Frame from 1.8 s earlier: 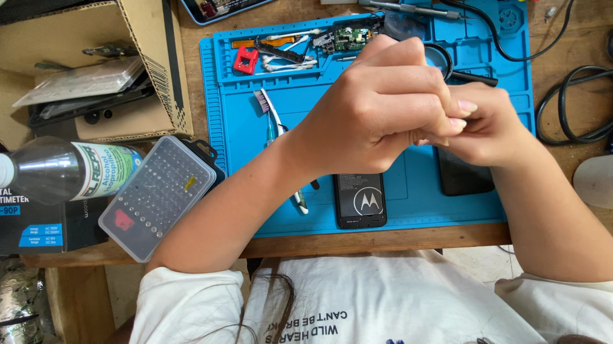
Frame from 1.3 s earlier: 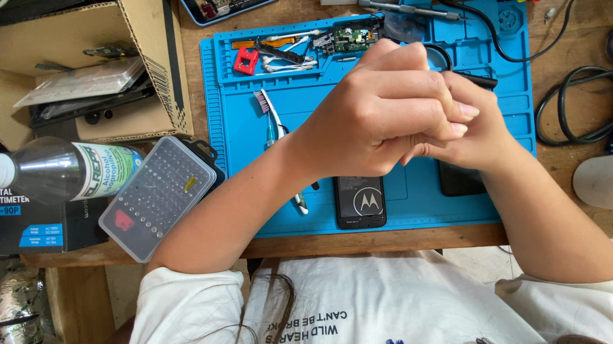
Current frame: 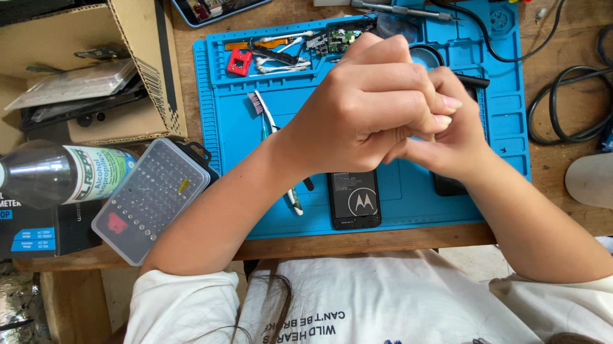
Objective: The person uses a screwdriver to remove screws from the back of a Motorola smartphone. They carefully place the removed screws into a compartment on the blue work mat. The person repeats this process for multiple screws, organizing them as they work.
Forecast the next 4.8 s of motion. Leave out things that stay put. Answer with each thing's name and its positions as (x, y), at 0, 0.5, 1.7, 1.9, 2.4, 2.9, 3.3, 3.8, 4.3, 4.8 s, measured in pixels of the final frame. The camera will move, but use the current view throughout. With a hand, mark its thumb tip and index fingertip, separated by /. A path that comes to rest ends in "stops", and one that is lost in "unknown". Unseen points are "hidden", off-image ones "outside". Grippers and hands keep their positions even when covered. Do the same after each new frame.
red and black precision screwdriver: hidden hidden hidden hidden hidden hidden hidden hidden (500, 96) outside
left hand: (428, 106)/(435, 129) (432, 112)/(434, 128) (434, 119)/(426, 134) (437, 129)/(436, 135) (439, 140)/(441, 143) (433, 128)/(409, 136) (430, 115)/(420, 127) (428, 104)/(427, 117) (362, 143)/(358, 121) (426, 123)/(424, 118)
right hand: (381, 148)/(421, 112) (386, 130)/(434, 116) (397, 150)/(408, 88) (401, 125)/(450, 131) (407, 143)/(442, 145) (414, 134)/(439, 145) (398, 117)/(436, 113) (396, 113)/(445, 108) (494, 62)/(500, 73) outside

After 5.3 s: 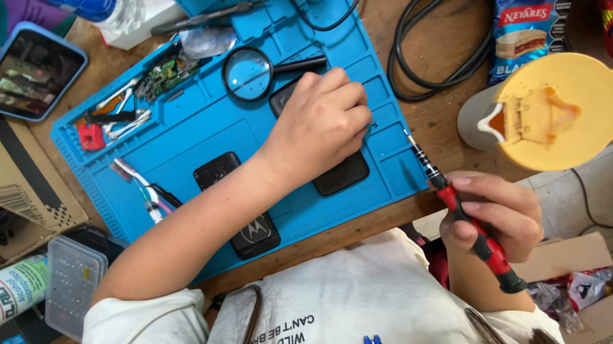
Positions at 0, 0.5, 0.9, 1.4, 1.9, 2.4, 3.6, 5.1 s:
red and black precision screwdriver: (466, 220) (477, 221) (477, 218) (414, 191) (298, 230) (299, 226) (146, 228) (175, 186)
tiny phone screw: hidden hidden hidden (343, 166) (242, 224) (188, 241) hidden hidden
left hand: (363, 116)/(352, 123) (369, 106)/(362, 133) (364, 112)/(363, 119) (336, 162)/(342, 164) (235, 226)/(250, 232) (186, 238)/(194, 251) (157, 173)/(167, 191) (146, 179)/(164, 185)
right hand: (463, 230)/(476, 206) (476, 233)/(473, 205) (468, 224)/(469, 194) (383, 193)/(384, 185) (284, 231)/(276, 229) (286, 220)/(295, 208) (124, 227)/(112, 221) (155, 183)/(147, 182)

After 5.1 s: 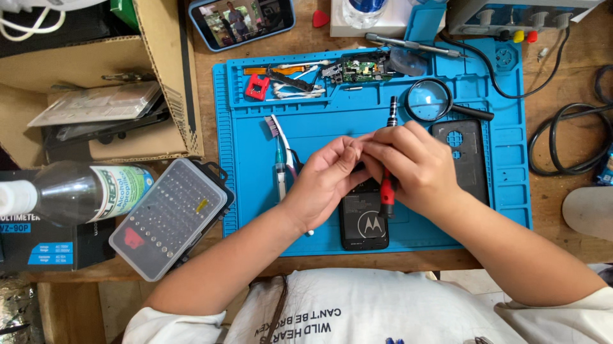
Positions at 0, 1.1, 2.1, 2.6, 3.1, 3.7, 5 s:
red and black precision screwdriver: (389, 162) (367, 92) (365, 98) (369, 118) (372, 154) (378, 218) (460, 180)
tiny phone screw: hidden hidden hidden hidden hidden (335, 142) (352, 151)
left hand: (354, 146)/(356, 157) (312, 125)/(323, 127) (317, 125)/(324, 121) (314, 127)/(320, 123) (341, 142)/(342, 137) (333, 134)/(337, 139) (343, 148)/(348, 146)
right hand: (363, 153)/(363, 149) (365, 88)/(369, 93) (359, 93)/(364, 102) (352, 112)/(359, 117) (346, 147)/(359, 145) (365, 206)/(356, 206) (445, 192)/(456, 170)

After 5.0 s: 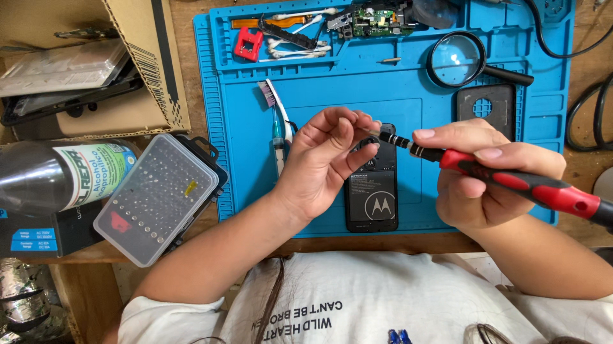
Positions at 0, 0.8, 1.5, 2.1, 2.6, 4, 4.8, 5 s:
red and black precision screwdriver: (498, 174) (485, 170) (495, 161) (493, 158) (494, 158) (526, 128) (473, 146) (466, 146)
tiny phone screw: (360, 128) (357, 130) (366, 127) (368, 128) (368, 129) (417, 124) hidden hidden
left hand: (350, 125)/(355, 122) (353, 131)/(360, 128) (354, 127)/(366, 120) (361, 133)/(369, 128) (361, 135)/(365, 127) (312, 99)/(350, 129) (351, 130)/(364, 120) (350, 130)/(363, 121)
right hand: (477, 188)/(493, 160) (463, 181)/(483, 157) (477, 177)/(498, 150) (475, 172)/(494, 145) (477, 173)/(496, 146) (527, 128)/(536, 111) (435, 150)/(458, 132) (430, 150)/(452, 133)

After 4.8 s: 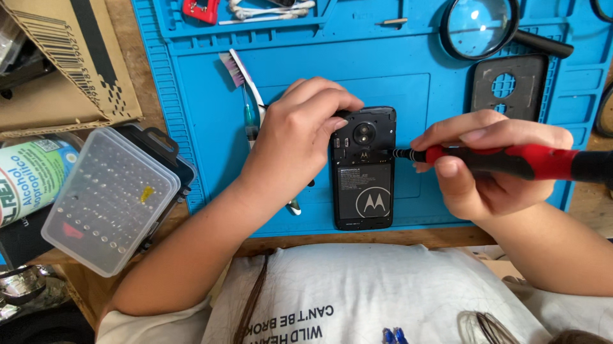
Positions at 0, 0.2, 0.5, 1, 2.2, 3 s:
red and black precision screwdriver: (498, 161) (488, 159) (482, 157) (480, 156) hidden hidden
left hand: (340, 120)/(357, 108) (339, 118)/(356, 109) (339, 118)/(355, 109) (334, 118)/(355, 110) (504, 250)/(521, 226) (476, 240)/(506, 227)
right hand: (446, 160)/(479, 139) (439, 159)/(471, 139) (431, 156)/(466, 137) (426, 156)/(459, 134) (415, 174)/(472, 146) (418, 213)/(409, 123)

